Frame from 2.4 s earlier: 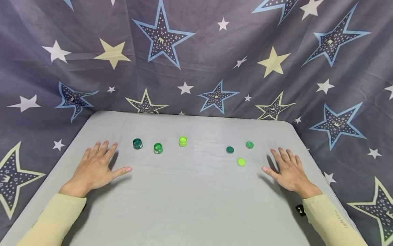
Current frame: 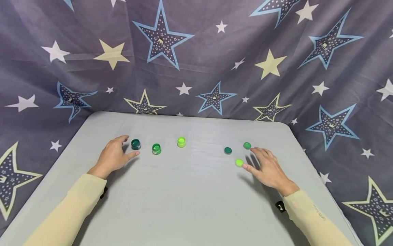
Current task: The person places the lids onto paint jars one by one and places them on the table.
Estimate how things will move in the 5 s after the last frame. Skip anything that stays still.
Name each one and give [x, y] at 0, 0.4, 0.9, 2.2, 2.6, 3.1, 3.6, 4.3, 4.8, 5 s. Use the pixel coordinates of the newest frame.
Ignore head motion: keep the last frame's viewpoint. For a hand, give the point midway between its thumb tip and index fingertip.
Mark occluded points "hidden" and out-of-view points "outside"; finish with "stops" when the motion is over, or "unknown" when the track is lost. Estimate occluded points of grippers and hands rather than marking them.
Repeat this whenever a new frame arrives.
dark green paint jar: [136, 145] [136, 145] [136, 145] [135, 147] [137, 150] [143, 155] [152, 159] [159, 163] [163, 164] [164, 164]
left hand: [129, 143] [131, 142] [133, 143] [133, 148] [135, 151] [142, 157] [151, 160] [157, 164] [160, 167] [162, 167]
right hand: [241, 156] [237, 155] [234, 154] [227, 151] [225, 150] stops

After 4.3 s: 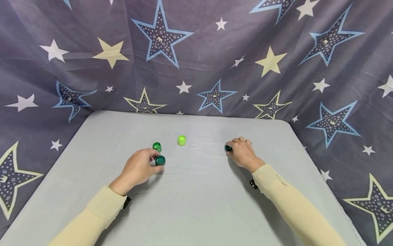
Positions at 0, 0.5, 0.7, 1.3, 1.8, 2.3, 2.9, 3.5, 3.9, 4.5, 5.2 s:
dark green paint jar: [160, 161] [163, 162] [165, 162] [168, 164] [172, 166] [174, 167] [177, 169] [179, 172] [182, 174] [185, 177] [187, 180]
dark green lid: [228, 148] [228, 148] [229, 148] [227, 148] [225, 152] [222, 156] [219, 161] [215, 166] [211, 169] [206, 174] [200, 176]
left hand: [157, 162] [161, 165] [162, 165] [167, 167] [170, 169] [172, 170] [174, 173] [176, 174] [179, 176] [181, 178] [184, 181]
right hand: [221, 148] [222, 149] [222, 148] [221, 149] [218, 153] [216, 157] [212, 162] [209, 167] [205, 170] [199, 174] [193, 176]

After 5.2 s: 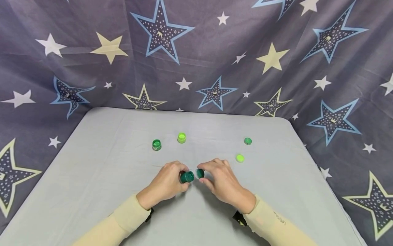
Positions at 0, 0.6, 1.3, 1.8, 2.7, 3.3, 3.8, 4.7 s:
dark green lid: [200, 174] [195, 176] [193, 178] stops
right hand: [193, 174] [190, 176] [188, 179] [187, 179] [188, 181] [187, 180] [188, 183] [192, 181]

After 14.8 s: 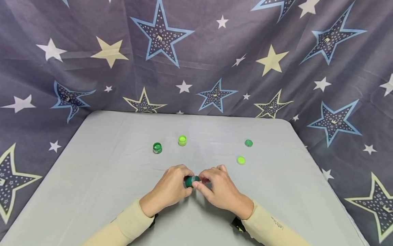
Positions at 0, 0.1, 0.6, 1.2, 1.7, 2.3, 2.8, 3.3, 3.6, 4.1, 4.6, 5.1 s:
dark green paint jar: [188, 182] [188, 182] [187, 182] [187, 182] [187, 182] [188, 181] [188, 181] [185, 178] [179, 175] [166, 169] [150, 161] [142, 154]
dark green lid: [196, 179] [196, 179] [195, 181] [195, 181] [195, 180] [195, 179] [195, 179] [190, 176] [183, 172] [169, 167] [152, 158] [142, 151]
left hand: [189, 183] [189, 184] [189, 183] [189, 183] [188, 183] [188, 182] [188, 182] [184, 179] [178, 175] [165, 170] [150, 160] [140, 154]
right hand: [191, 183] [191, 183] [189, 182] [189, 183] [189, 183] [189, 182] [188, 182] [193, 174] [196, 173] [201, 172] [204, 173] [205, 173]

